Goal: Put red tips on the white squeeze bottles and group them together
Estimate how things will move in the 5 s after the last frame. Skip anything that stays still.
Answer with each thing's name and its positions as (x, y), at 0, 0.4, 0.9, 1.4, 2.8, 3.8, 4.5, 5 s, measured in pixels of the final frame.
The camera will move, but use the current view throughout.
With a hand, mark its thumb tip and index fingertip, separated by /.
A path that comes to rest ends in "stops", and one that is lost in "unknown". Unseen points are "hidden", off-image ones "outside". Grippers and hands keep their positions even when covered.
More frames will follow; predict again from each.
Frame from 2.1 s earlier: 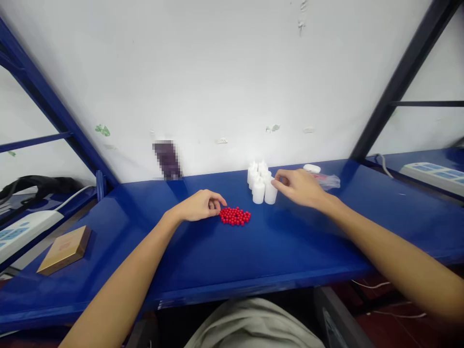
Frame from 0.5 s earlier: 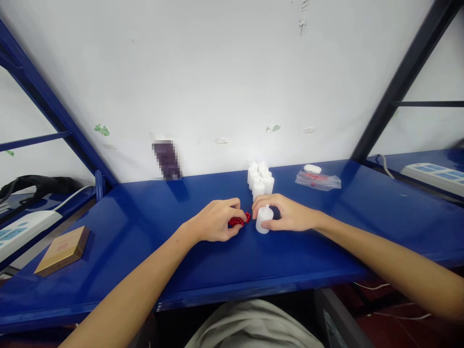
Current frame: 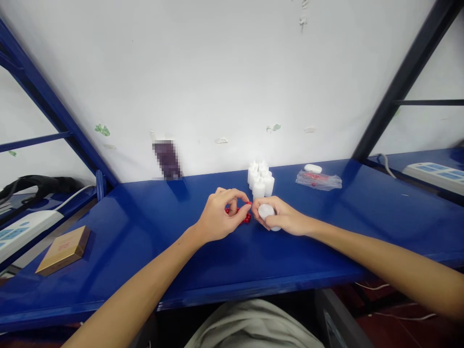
white nozzle cap: (265, 211) (265, 212) (264, 214) (265, 214) (208, 193) stops
red tip: (249, 205) (257, 211) (257, 214) (258, 213) (208, 186) stops
left hand: (249, 206)/(248, 205) (255, 216)/(256, 214) (253, 217)/(258, 215) (255, 218)/(259, 215) (237, 203)/(237, 205) (241, 201)/(237, 207) (262, 206)/(265, 205) (263, 214)/(269, 212)
right hand: (267, 225)/(261, 220) (258, 218)/(259, 223) (253, 217)/(252, 221) (255, 220)/(257, 224) (263, 205)/(266, 218) (258, 200)/(262, 217) (259, 198)/(264, 219) (256, 209)/(266, 223)

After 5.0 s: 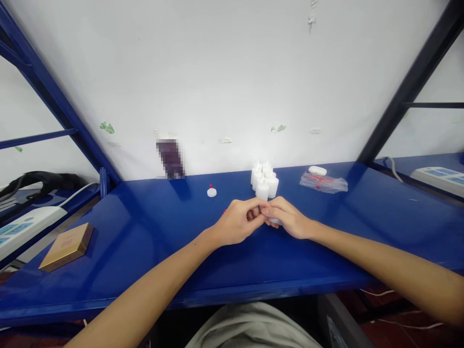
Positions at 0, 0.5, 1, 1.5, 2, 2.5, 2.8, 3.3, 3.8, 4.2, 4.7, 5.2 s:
white nozzle cap: (270, 215) (253, 196) (212, 183) (212, 189) (211, 189) (211, 189) (211, 189) (211, 189) (211, 189) (211, 189) (211, 189) hidden
white nozzle cap: hidden (273, 213) (274, 213) (275, 212) (271, 212) (272, 212) (274, 211) (273, 216) (271, 219) (263, 208) (208, 178) (211, 185)
red tip: hidden (245, 190) (232, 187) (220, 185) (210, 182) (210, 182) (210, 182) (210, 182) (210, 182) (210, 182) hidden hidden
red tip: hidden hidden hidden hidden hidden hidden hidden (263, 208) (258, 204) (254, 201) hidden hidden
left hand: (267, 216)/(272, 214) (246, 189)/(244, 189) (212, 179)/(209, 180) (214, 182)/(214, 182) (257, 225)/(253, 214) (253, 220)/(253, 217) (253, 219)/(255, 219) (259, 210)/(264, 208) (263, 216)/(268, 213) (254, 202)/(255, 202) (204, 175)/(204, 175) (210, 181)/(211, 179)
right hand: (260, 210)/(269, 225) (262, 200)/(259, 210) (255, 210)/(259, 218) (266, 202)/(262, 211) (265, 204)/(262, 215) (264, 202)/(272, 217) (264, 202)/(273, 217) (262, 206)/(262, 214) (264, 214)/(260, 217) (263, 206)/(257, 210) (280, 182)/(272, 176) (264, 176)/(255, 169)

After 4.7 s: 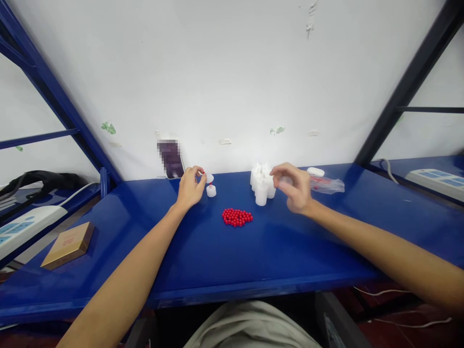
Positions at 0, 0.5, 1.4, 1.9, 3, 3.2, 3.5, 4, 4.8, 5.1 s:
white nozzle cap: (209, 178) (212, 185) (212, 187) (212, 187) (212, 187) (212, 187) (212, 187) (212, 187) hidden hidden
white nozzle cap: (261, 190) (261, 189) (271, 198) (269, 201) (266, 207) (266, 211) (266, 210) (210, 176) (212, 183) (212, 183)
red tip: hidden hidden hidden hidden (259, 201) (243, 192) (225, 181) (205, 170) (211, 176) (211, 176)
left hand: (205, 175)/(205, 176) (210, 181)/(211, 179) (252, 221)/(255, 219) (256, 205)/(261, 203) (259, 207)/(263, 202) (261, 210)/(265, 206) (261, 205)/(262, 204) (207, 174)/(207, 174) (253, 219)/(253, 212) (252, 219)/(248, 216)
right hand: (279, 183)/(272, 177) (264, 176)/(255, 170) (267, 194)/(261, 203) (261, 202)/(258, 208) (259, 201)/(258, 216) (255, 201)/(263, 220) (256, 198)/(260, 216) (247, 209)/(258, 210) (262, 190)/(256, 204) (260, 192)/(256, 206)

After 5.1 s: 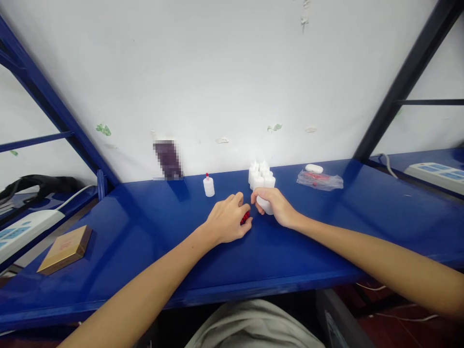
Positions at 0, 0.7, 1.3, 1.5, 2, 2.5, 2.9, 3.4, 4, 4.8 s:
white nozzle cap: (262, 201) (259, 207) (248, 196) (203, 175) (208, 176) stops
white nozzle cap: hidden hidden (261, 206) (260, 205) (258, 207) (259, 207) (260, 207) (261, 206) (240, 201) (220, 196)
red tip: hidden (253, 202) (240, 189) (202, 165) (204, 168) stops
left hand: (250, 218)/(246, 215) (252, 206)/(257, 204) (242, 193)/(242, 192) (207, 168)/(206, 167) (207, 171)/(206, 170) (214, 180)/(209, 195) (247, 225)/(248, 216) (247, 221)/(249, 221) (251, 211)/(257, 211) (220, 193)/(219, 193)
right hand: (257, 191)/(254, 205) (253, 197)/(257, 214) (254, 194)/(251, 203) (253, 193)/(252, 203) (251, 196)/(253, 207) (250, 196)/(253, 207) (250, 196)/(254, 208) (252, 193)/(251, 206) (249, 205)/(260, 219) (249, 212)/(247, 208)

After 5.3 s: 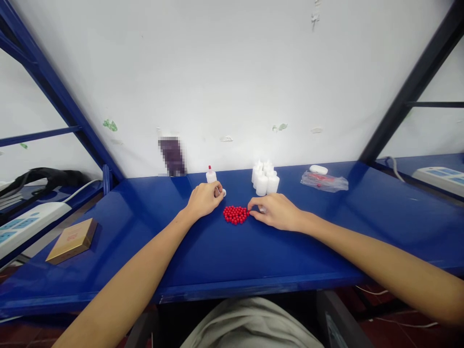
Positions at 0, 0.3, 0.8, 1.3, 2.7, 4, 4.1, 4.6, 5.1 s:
white nozzle cap: hidden hidden (271, 208) (270, 206) hidden (225, 186) stops
left hand: (223, 193)/(222, 194) (219, 198)/(227, 189) (253, 206)/(260, 197) (249, 199)/(253, 196) (257, 217)/(263, 216) (225, 180)/(227, 176) (226, 180)/(229, 176) (249, 206)/(255, 202) (254, 207)/(257, 203)
right hand: (253, 212)/(250, 211) (254, 211)/(251, 210) (252, 200)/(253, 201) (258, 189)/(250, 200) (261, 214)/(245, 196) (256, 215)/(250, 213) (255, 215)/(251, 214) (252, 205)/(251, 206) (257, 202)/(246, 197)

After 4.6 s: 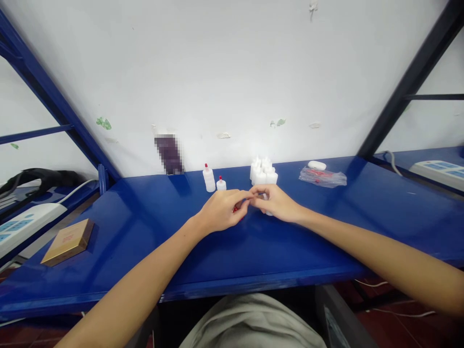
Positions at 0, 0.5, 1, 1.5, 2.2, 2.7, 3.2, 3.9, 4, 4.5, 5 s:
white nozzle cap: (267, 205) (267, 209) hidden hidden (220, 176) stops
stack of white nozzle caps: (272, 179) (272, 179) (272, 179) (272, 179) (272, 179) (271, 179) (270, 180) (269, 197) (269, 196) (269, 197) (262, 200)
red tip: hidden (253, 201) hidden hidden hidden hidden (219, 173) stops
red tip: hidden hidden hidden hidden hidden hidden hidden hidden hidden (262, 225) (255, 195)
left hand: (247, 204)/(253, 200) (252, 204)/(255, 200) (256, 212)/(257, 215) (256, 214)/(257, 214) (222, 171)/(223, 170) (226, 175)/(228, 177) (237, 194)/(237, 199) (242, 212)/(248, 209) (245, 213)/(249, 210) (261, 223)/(264, 227) (252, 198)/(257, 195)
right hand: (250, 202)/(249, 204) (255, 199)/(244, 194) (258, 212)/(240, 191) (256, 212)/(247, 202) (281, 173)/(281, 152) (276, 167)/(278, 146) (272, 172)/(269, 154) (263, 189)/(258, 186) (262, 189)/(257, 193) (262, 192)/(257, 193) (249, 203)/(247, 204)

